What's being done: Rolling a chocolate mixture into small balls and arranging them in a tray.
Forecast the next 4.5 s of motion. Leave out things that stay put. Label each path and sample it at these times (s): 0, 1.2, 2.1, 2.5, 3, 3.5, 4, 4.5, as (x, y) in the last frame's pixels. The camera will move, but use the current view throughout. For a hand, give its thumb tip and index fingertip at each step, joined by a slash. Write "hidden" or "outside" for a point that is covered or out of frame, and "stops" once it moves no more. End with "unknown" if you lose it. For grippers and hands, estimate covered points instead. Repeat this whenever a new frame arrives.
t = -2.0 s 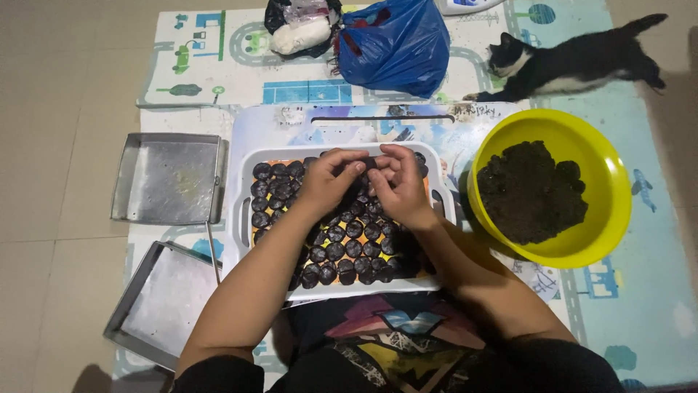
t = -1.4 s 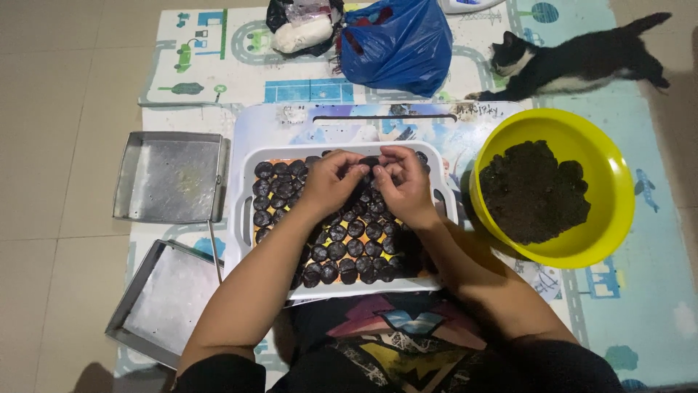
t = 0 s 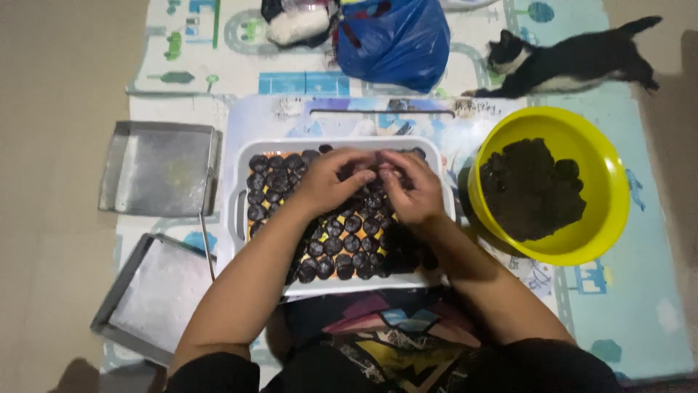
small chocolate ball: (376, 166) hidden hidden (425, 207) stops
left hand: (370, 175)/(369, 158) (395, 220)/(401, 188) (396, 230)/(402, 190) (398, 228)/(404, 182) stops
right hand: (381, 172)/(379, 154) (426, 168)/(423, 180) (393, 210)/(421, 178) (482, 208)/(455, 195) (511, 224)/(519, 190) (510, 224)/(498, 178) (503, 219)/(486, 184) (509, 218)/(491, 185)

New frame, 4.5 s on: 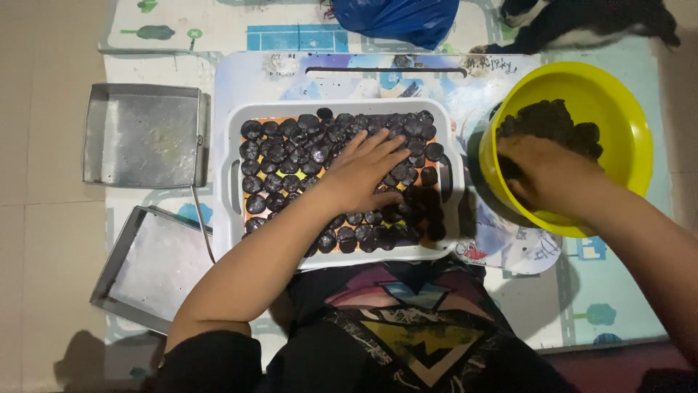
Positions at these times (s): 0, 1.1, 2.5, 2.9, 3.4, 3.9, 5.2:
right hand: (515, 186)/(499, 150) (539, 206)/(525, 186) (557, 180)/(574, 183) (557, 155)/(551, 114) (550, 180)/(533, 150) (529, 177)/(526, 162) (567, 169)/(561, 153)

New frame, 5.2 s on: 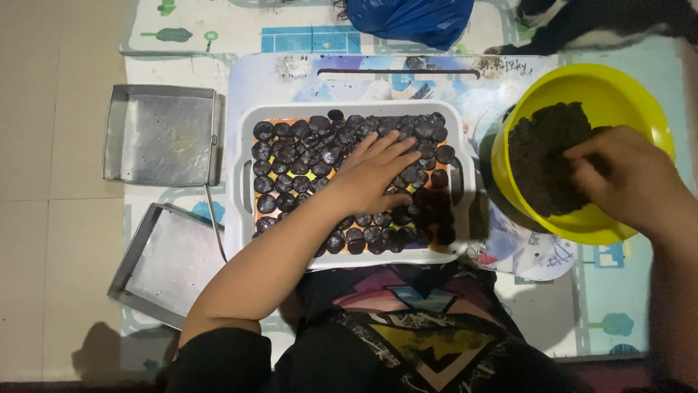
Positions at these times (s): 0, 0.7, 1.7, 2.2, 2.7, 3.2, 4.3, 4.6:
left hand: (405, 202)/(417, 153) (407, 190)/(417, 153) (360, 162)/(437, 144) (417, 189)/(433, 156) (345, 153)/(422, 137) (391, 204)/(472, 199) (313, 173)/(411, 173) (322, 164)/(443, 163)
right hand: (586, 174)/(579, 157) (456, 188)/(455, 163) (349, 279)/(307, 181) (329, 316)/(294, 279) (336, 341)/(302, 261) (330, 352)/(289, 264) (324, 313)/(287, 257) (325, 306)/(295, 263)

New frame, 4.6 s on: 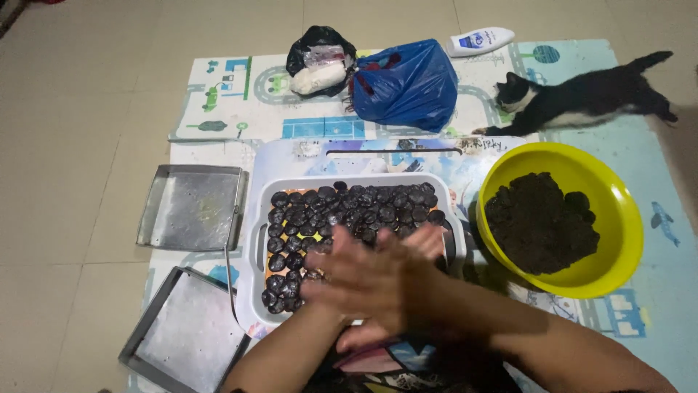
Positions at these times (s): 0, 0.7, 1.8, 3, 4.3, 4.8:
left hand: (329, 222)/(431, 220) (378, 238)/(432, 198) (323, 182)/(382, 160) (380, 205)/(380, 198) (377, 199)/(379, 193) (373, 197)/(381, 179)
right hand: (327, 352)/(300, 299) (318, 328)/(307, 233) (311, 318)/(289, 250) (379, 209)/(378, 187) (377, 210)/(381, 179) (384, 200)/(385, 186)

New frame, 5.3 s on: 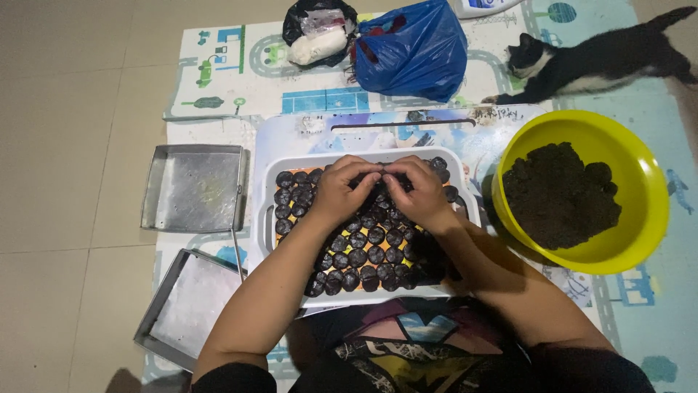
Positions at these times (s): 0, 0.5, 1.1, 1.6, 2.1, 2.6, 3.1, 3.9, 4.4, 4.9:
small chocolate ball: (383, 172) (384, 170) (382, 170) (382, 172) (383, 175) (385, 176) (388, 171) hidden hidden (449, 274)
left hand: (377, 174)/(379, 168) (380, 181)/(379, 165) (377, 176)/(376, 169) (377, 177)/(378, 171) (379, 179)/(380, 172) (380, 181)/(379, 175) (380, 181)/(378, 175) (399, 229)/(405, 189) (398, 237)/(402, 193) (398, 238)/(401, 193)
right hand: (386, 177)/(386, 170) (391, 172)/(389, 164) (388, 176)/(384, 169) (385, 181)/(384, 173) (382, 187)/(383, 177) (384, 189)/(387, 179) (387, 179)/(387, 164) (463, 286)/(452, 268) (451, 277)/(450, 266) (452, 281)/(450, 262)

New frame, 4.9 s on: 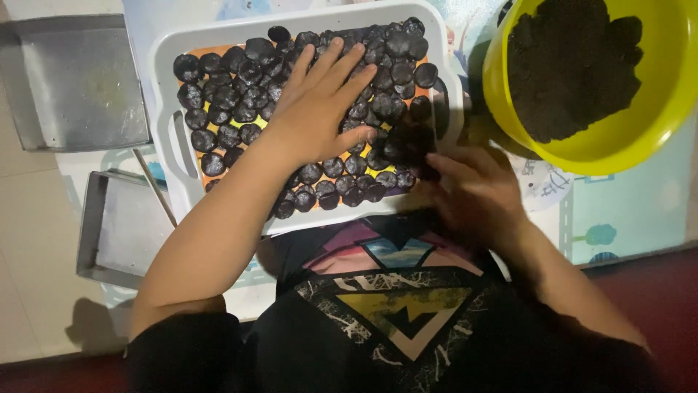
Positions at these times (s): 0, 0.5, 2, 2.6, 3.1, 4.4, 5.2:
small lump of chocolate mixture: hidden hidden (527, 50) (528, 50) (534, 65) (577, 78) (604, 81)
right hand: (433, 183)/(433, 161) (557, 106)/(550, 61) (536, 79)/(537, 29) (537, 71)/(533, 32) (543, 77)/(545, 49) (575, 103)/(585, 64) (621, 93)/(607, 48)

